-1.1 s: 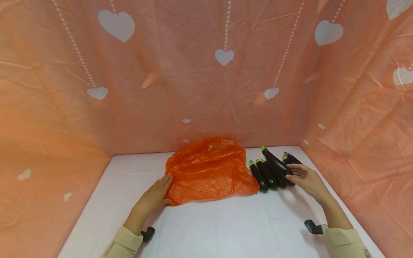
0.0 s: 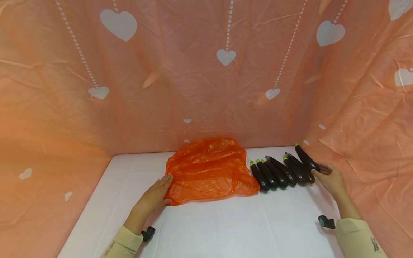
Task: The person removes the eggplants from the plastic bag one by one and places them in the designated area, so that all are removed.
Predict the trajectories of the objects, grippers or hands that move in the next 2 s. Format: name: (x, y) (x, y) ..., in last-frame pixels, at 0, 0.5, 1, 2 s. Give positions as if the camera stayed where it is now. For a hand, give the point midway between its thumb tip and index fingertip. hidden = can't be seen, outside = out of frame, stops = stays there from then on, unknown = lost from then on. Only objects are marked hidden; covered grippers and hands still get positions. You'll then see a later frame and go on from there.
right hand: (312, 168) (320, 172) (320, 174) unknown

